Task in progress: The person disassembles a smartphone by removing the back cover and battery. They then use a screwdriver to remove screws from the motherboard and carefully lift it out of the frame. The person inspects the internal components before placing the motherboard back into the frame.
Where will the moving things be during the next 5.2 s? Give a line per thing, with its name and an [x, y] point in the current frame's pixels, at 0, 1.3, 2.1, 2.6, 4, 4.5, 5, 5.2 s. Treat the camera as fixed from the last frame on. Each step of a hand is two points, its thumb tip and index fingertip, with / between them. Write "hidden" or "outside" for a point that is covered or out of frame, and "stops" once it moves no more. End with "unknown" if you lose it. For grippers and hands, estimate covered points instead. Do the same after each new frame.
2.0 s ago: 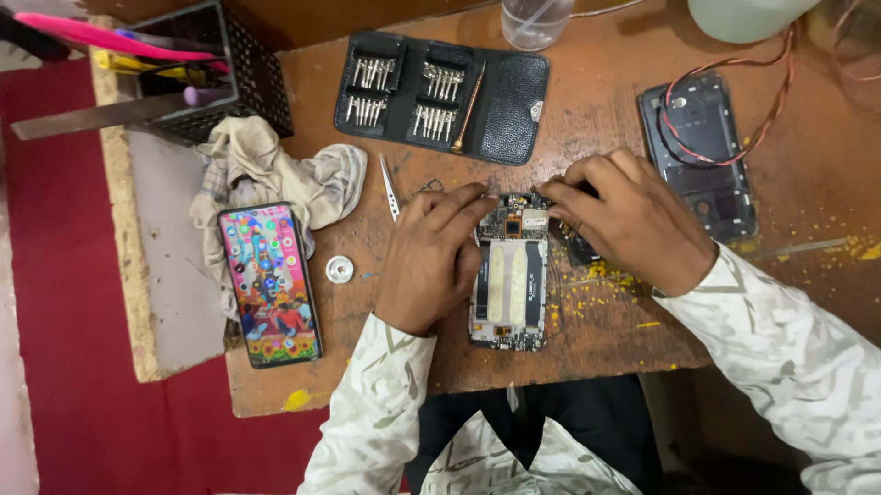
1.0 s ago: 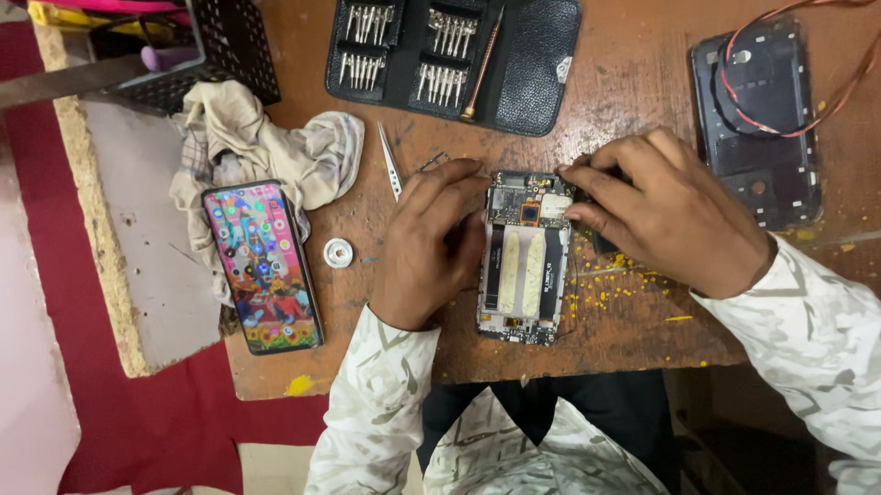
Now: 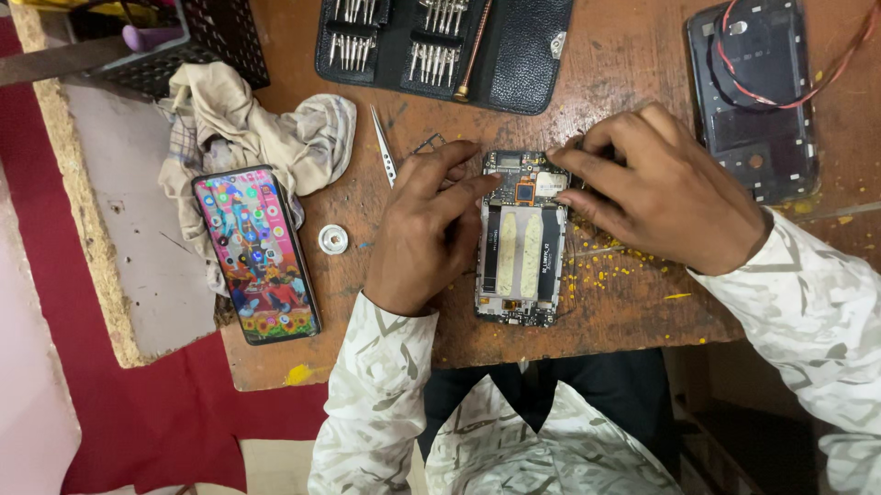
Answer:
opened smartphone with exposed motherboard: [522, 238] [523, 240] [528, 244] [528, 245] [527, 246] [534, 248] stops
left hand: [466, 207]/[493, 177] [459, 207]/[485, 150] [463, 212]/[492, 157] [456, 223]/[485, 181] [490, 236]/[509, 201] [490, 239]/[516, 205] stops
right hand: [566, 206]/[563, 161] [555, 228]/[550, 175] [554, 239]/[536, 180] [552, 231]/[531, 199] [559, 224]/[551, 168] [587, 250]/[584, 206] [564, 262]/[570, 207] [565, 265]/[569, 206]

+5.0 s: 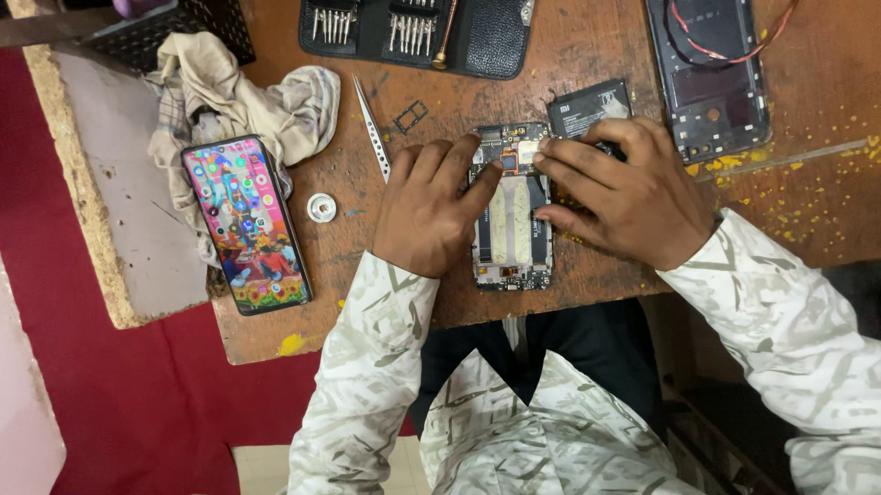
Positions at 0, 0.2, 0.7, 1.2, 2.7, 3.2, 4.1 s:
left hand: [472, 193]/[494, 164] [474, 192]/[497, 156] [472, 194]/[494, 156] [475, 182]/[500, 118] [446, 165]/[438, 96] [464, 172]/[473, 116] [497, 112]/[479, 93]
right hand: [541, 218]/[543, 163] [541, 219]/[543, 162] [541, 221]/[539, 160] [539, 224]/[532, 157] [538, 233]/[540, 147] [536, 232]/[543, 147] [568, 203]/[631, 101]

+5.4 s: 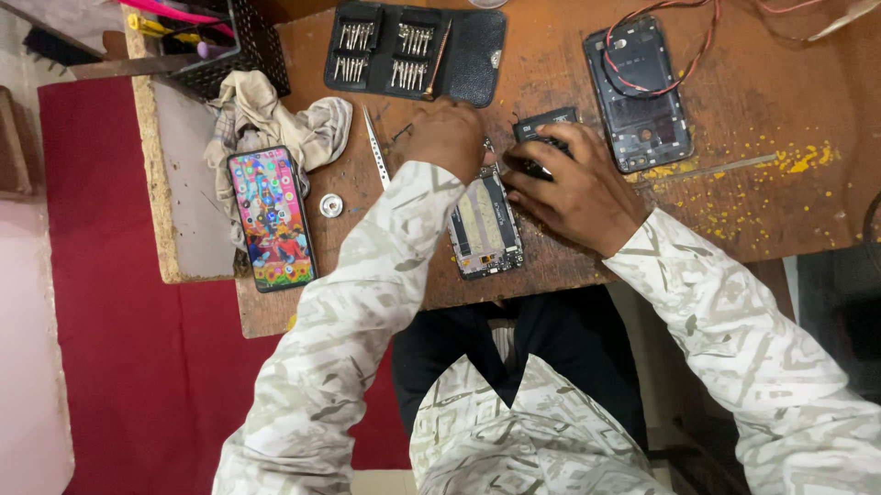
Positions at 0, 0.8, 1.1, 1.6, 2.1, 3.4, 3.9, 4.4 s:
left hand: [490, 163]/[458, 121] [470, 168]/[457, 125] [472, 168]/[459, 137] [480, 150]/[452, 139] [478, 146]/[455, 135] [472, 149]/[453, 133] [474, 144]/[457, 130] [487, 157]/[453, 134]
right hand: [512, 205]/[507, 177] [505, 228]/[500, 167] stops

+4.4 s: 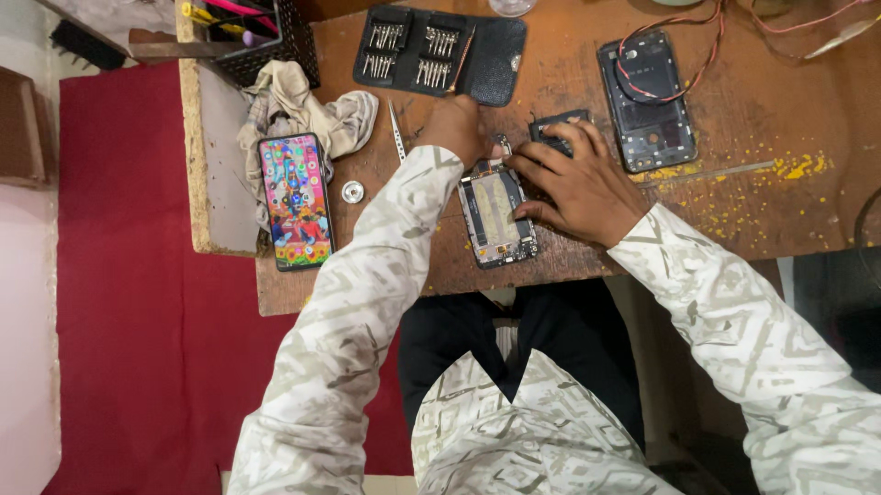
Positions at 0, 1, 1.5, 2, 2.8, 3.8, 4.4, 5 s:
left hand: [501, 157]/[470, 135] [483, 141]/[475, 134] [479, 137]/[468, 122] [476, 141]/[466, 127] [472, 147]/[467, 131] [446, 149]/[452, 145] [456, 204]/[454, 167] [455, 200]/[452, 158]
right hand: [513, 220]/[512, 161] [511, 219]/[507, 158] [511, 221]/[509, 160] [509, 220]/[507, 160] [497, 224]/[497, 167] [490, 225]/[494, 150] [489, 228]/[494, 159] [485, 229]/[495, 161]

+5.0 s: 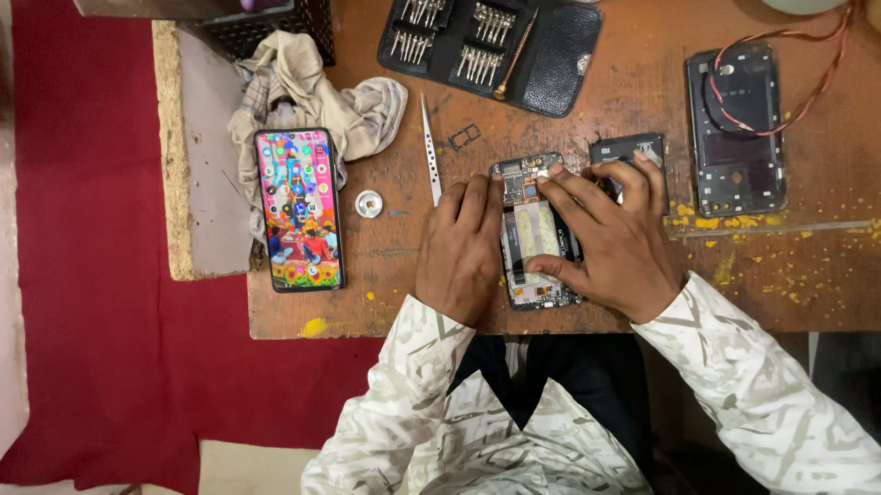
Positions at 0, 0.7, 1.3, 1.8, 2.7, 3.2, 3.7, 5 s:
opened smartphone with exposed motherboard: [537, 231] [533, 244] [538, 245] [533, 243] [521, 248] [520, 235] [575, 194] [577, 223]
left hand: [491, 228]/[494, 177] [498, 202]/[494, 176] [515, 194]/[503, 163] [514, 216]/[497, 159] [491, 231]/[477, 241] [491, 219]/[475, 226] [520, 208]/[512, 200] [544, 241]/[543, 207]
right hand: [526, 269]/[546, 185] [528, 239]/[543, 167] [532, 229]/[554, 158] [528, 230]/[551, 164] [531, 244]/[541, 173] [534, 209]/[570, 144] [622, 176]/[611, 155] [611, 214]/[603, 192]

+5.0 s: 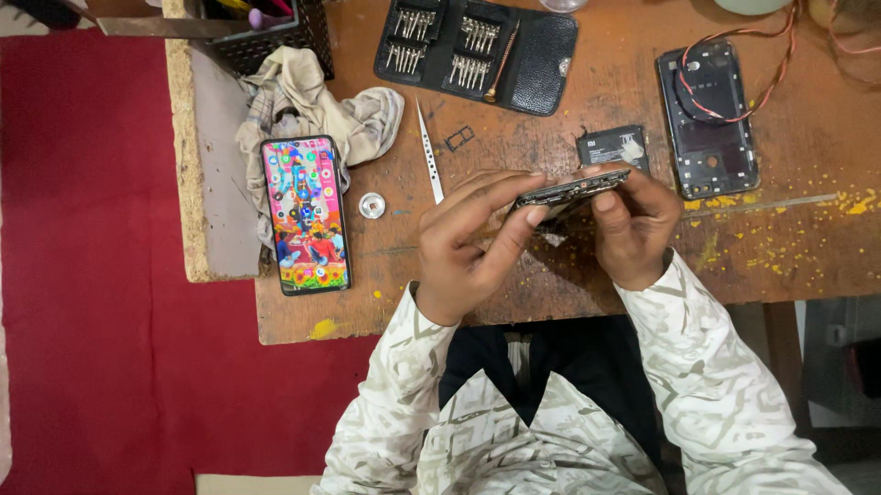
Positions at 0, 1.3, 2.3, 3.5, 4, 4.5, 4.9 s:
opened smartphone with exposed motherboard: [567, 199] [573, 208] [566, 205] [566, 201] [565, 204] [560, 194] [537, 171]
left hand: [536, 213]/[534, 179] [535, 225]/[537, 196] [534, 216]/[535, 184] [527, 222]/[513, 180] [526, 216]/[519, 185] [522, 202]/[516, 178] [523, 197]/[491, 145]
right hand: [599, 193]/[589, 174] [605, 208]/[591, 189] [599, 205]/[585, 181] [588, 207]/[584, 184] [587, 210]/[583, 187] [570, 206]/[578, 175] [549, 182]/[561, 142]

